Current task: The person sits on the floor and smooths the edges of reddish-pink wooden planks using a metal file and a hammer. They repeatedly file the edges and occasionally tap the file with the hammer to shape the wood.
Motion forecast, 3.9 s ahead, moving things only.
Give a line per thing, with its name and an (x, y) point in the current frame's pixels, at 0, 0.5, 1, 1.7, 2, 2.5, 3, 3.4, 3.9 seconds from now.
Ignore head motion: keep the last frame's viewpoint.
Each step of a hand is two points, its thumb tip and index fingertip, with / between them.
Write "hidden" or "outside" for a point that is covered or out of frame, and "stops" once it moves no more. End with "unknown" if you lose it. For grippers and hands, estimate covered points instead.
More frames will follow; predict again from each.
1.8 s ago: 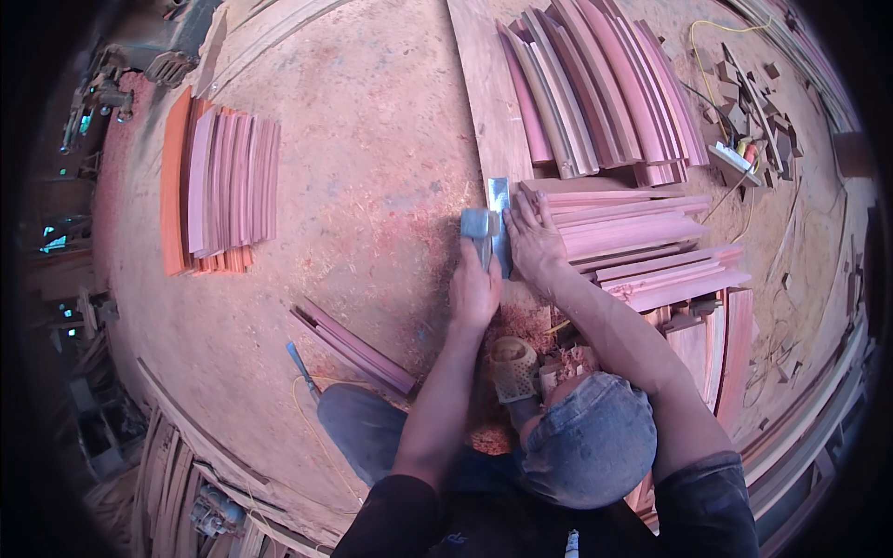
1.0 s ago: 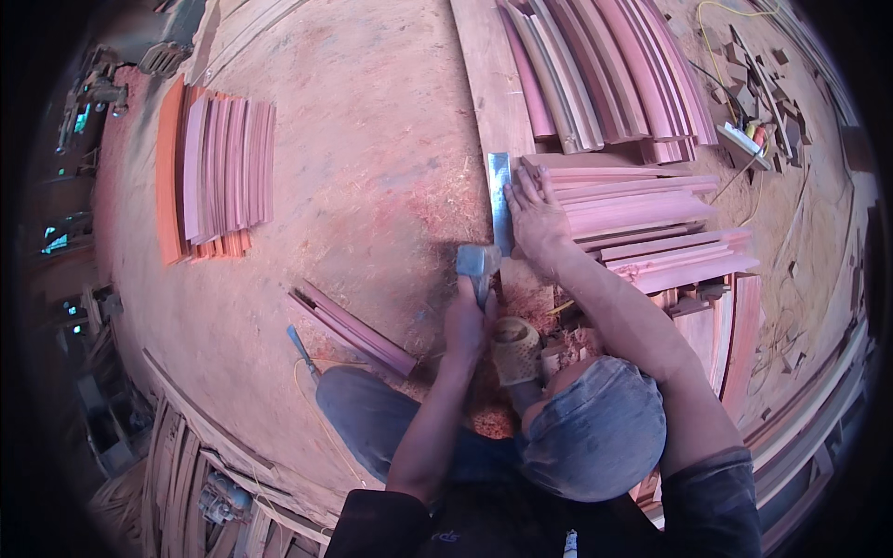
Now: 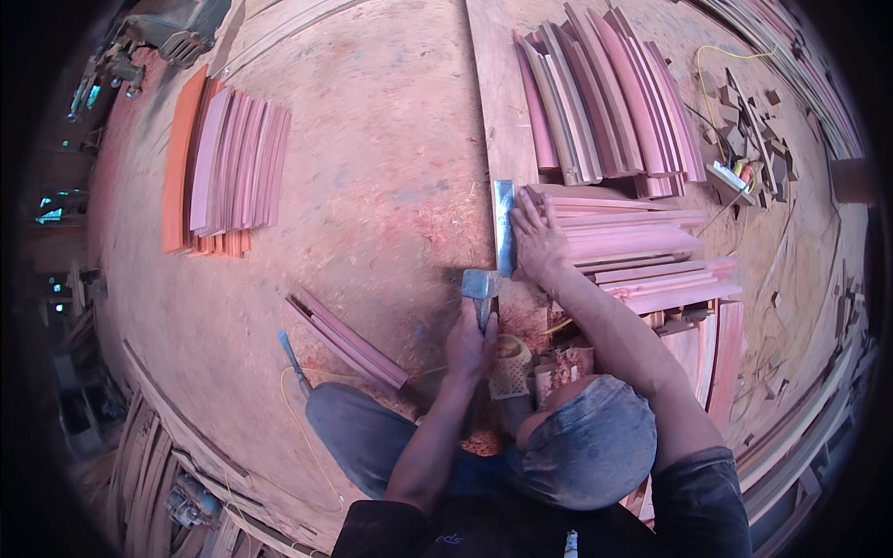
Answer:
sledge hammer: (481, 310) (488, 225) (478, 244) (461, 353) (454, 355) stops
flat metal scraper blade: (504, 227) (503, 224) (501, 229) (508, 226) (489, 230) (512, 198) (509, 200) (510, 214) (508, 218)
left hand: (493, 317)/(469, 292) (500, 234)/(472, 211) (489, 253)/(462, 227) (472, 328)/(465, 323) (463, 338)/(460, 338) stops
right hand: (519, 248)/(512, 217) (518, 249)/(511, 221) (517, 248)/(510, 218) (513, 242)/(498, 216) (497, 216)/(500, 213) (512, 197)/(517, 199) (513, 201)/(517, 196) (522, 225)/(507, 189) (530, 257)/(498, 183)

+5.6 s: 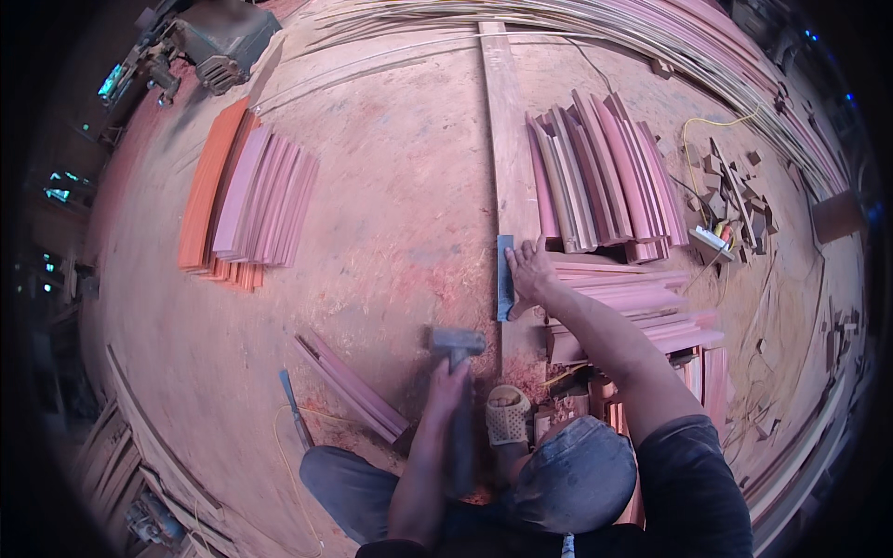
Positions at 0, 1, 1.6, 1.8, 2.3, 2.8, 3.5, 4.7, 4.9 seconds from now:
sledge hammer: (458, 379) (484, 315) (474, 271) (472, 267) (471, 341) (461, 324) (469, 274) (474, 269) (470, 305)
left hand: (466, 366)/(463, 369) (482, 294)/(481, 294) (483, 251)/(479, 256) (482, 248)/(479, 255) (484, 331)/(474, 319) (474, 311)/(470, 312) (482, 259)/(475, 264) (486, 253)/(473, 252) (483, 293)/(471, 283)

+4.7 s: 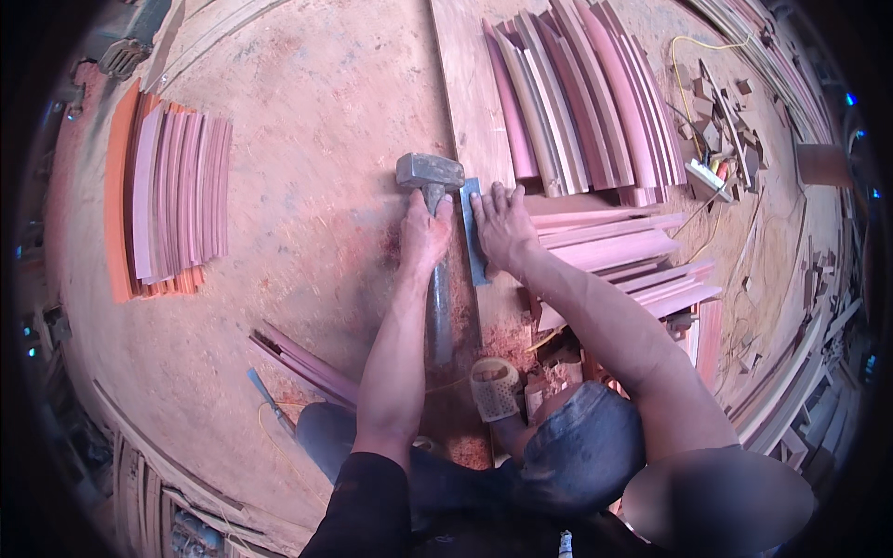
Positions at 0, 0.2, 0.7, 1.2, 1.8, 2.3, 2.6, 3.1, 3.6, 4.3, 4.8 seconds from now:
sledge hammer: (434, 223) (436, 269) (433, 358) (289, 405) (328, 418) (318, 448) (308, 438) (308, 438) (308, 438) (308, 438) (313, 419)
flat metal scraper blade: (474, 232) (475, 231) (478, 226) (484, 219) (492, 225) (468, 213) (368, 355) (361, 398) (371, 401) (401, 344) (490, 244)
left hand: (446, 200)/(429, 197) (448, 251)/(432, 237) (439, 330)/(441, 336) (272, 385)/(277, 385) (315, 401)/(306, 398) (334, 441)/(322, 429) (317, 388)/(320, 373) (332, 370)/(335, 362) (335, 371)/(351, 364) (303, 380)/(299, 363) (324, 411)/(307, 408)
right hand: (492, 270)/(479, 192) (493, 271)/(480, 192) (500, 267)/(486, 184) (510, 263)/(465, 200) (469, 210)/(472, 174) (466, 221)/(470, 202) (375, 357)/(373, 351) (367, 397)/(374, 390) (367, 383)/(377, 392) (401, 342)/(399, 338) (474, 246)/(492, 216)

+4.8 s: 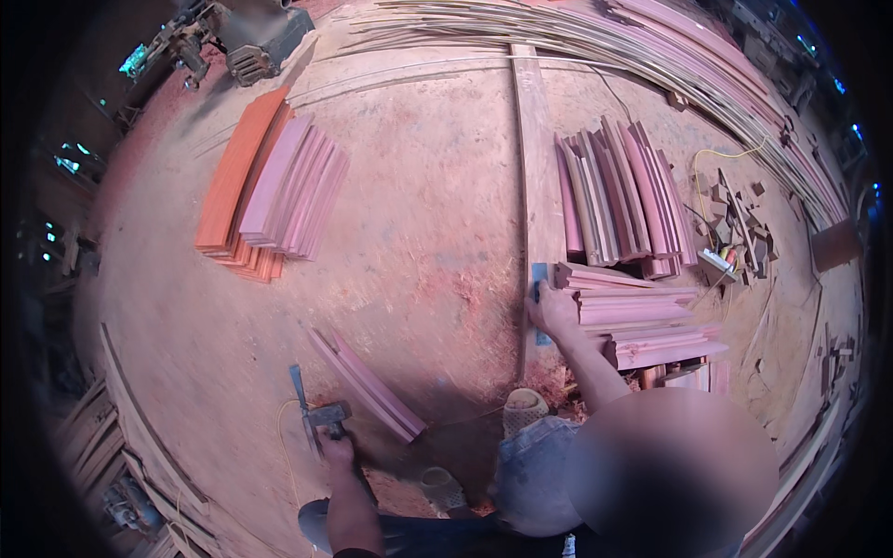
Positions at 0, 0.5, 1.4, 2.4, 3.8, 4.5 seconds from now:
sledge hammer: (332, 435) (314, 433) (445, 404) (443, 403) (465, 374) (498, 293)
left hand: (345, 432)/(328, 426) (320, 418)/(312, 415) (461, 414)/(447, 401) (461, 415)/(449, 402) (488, 370)/(484, 363) (512, 277)/(500, 282)
right hand: (528, 300)/(544, 282) (543, 328)/(542, 274) (551, 330)/(544, 270) (532, 319)/(522, 317) (537, 338)/(536, 274) (537, 336)/(536, 274)

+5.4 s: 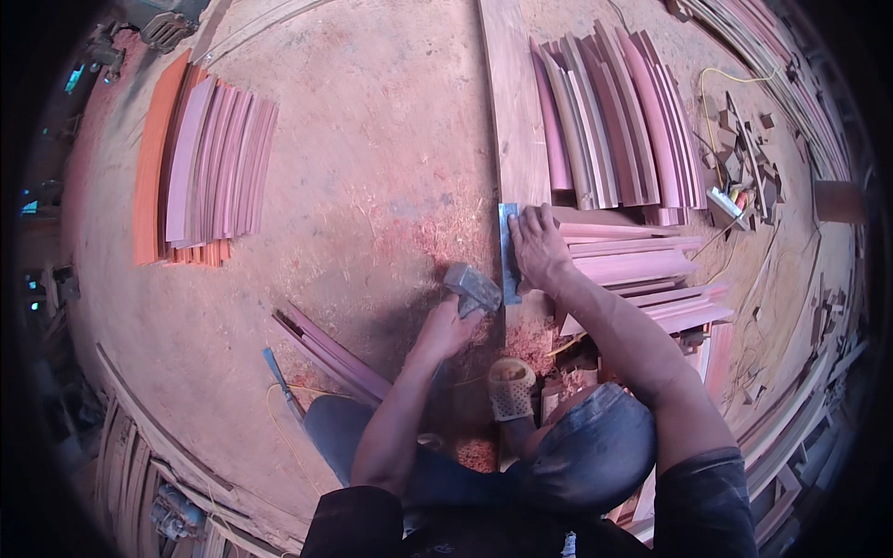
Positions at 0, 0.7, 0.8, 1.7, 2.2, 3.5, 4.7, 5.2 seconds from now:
sledge hammer: (460, 315) (455, 260) (454, 279) (460, 314) (440, 276) (377, 219) stops
flat metal scraper blade: (509, 254) (511, 250) (510, 252) (509, 252) (507, 258) (419, 367) (206, 496) (203, 510)
left hand: (478, 307)/(465, 292) (479, 238)/(469, 236) (477, 267)/(467, 263) (480, 290)/(468, 276) (430, 254)/(431, 262) (378, 295)/(367, 280) (239, 392)/(267, 399) (222, 430)/(240, 426)
right hand: (524, 289)/(517, 215) (522, 287)/(516, 219) (523, 288)/(517, 217) (523, 284)/(515, 214) (538, 277)/(525, 200) (459, 298)/(463, 297) outside (343, 437)/(337, 424)

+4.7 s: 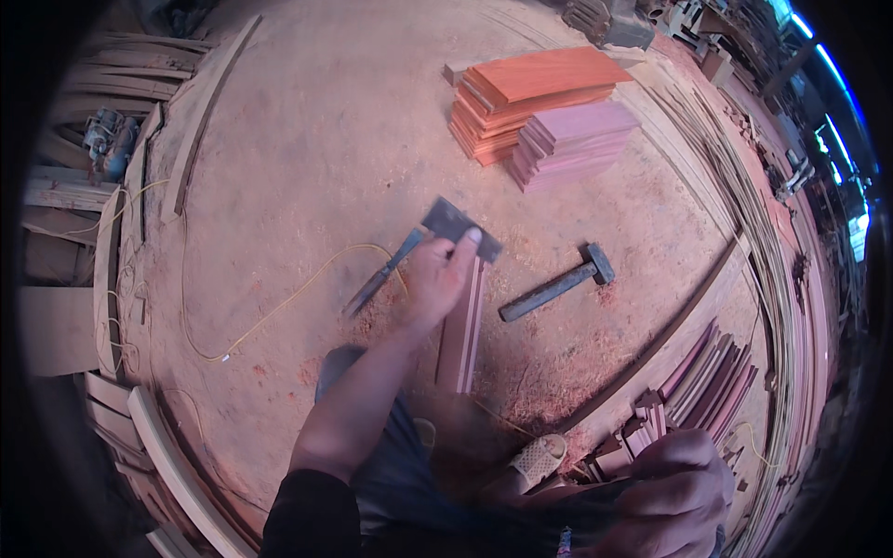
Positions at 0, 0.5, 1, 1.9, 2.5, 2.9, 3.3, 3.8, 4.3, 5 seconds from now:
flat metal scraper blade: (462, 230) (381, 214) (435, 220) (500, 303) (536, 366) (496, 346) (487, 377) stops
pink grooved wooden plank: (462, 321) (462, 321) (465, 313) (588, 393) (614, 411) (596, 404) (597, 399) (596, 391) (596, 388) (604, 392)
small white cigarette butt: hidden (392, 355) hidden hidden hidden hidden (353, 348) (337, 347) (353, 334) hidden
left hand: (471, 234)/(465, 265) (389, 212)/(397, 235) (444, 223)/(450, 236) (493, 274)/(495, 276) (531, 348)/(534, 348) (492, 328)/(486, 332) (422, 337)/(417, 333) (323, 346)/(318, 340) (353, 334)/(349, 331) (359, 345)/(356, 344)
right hand: outside (407, 353)/(409, 340) (445, 382)/(480, 367) (618, 420)/(663, 392) (622, 452)/(640, 433) (645, 428)/(640, 423) (647, 420)/(640, 417) (644, 402)/(641, 399) (637, 401)/(639, 396) (643, 404)/(644, 400)

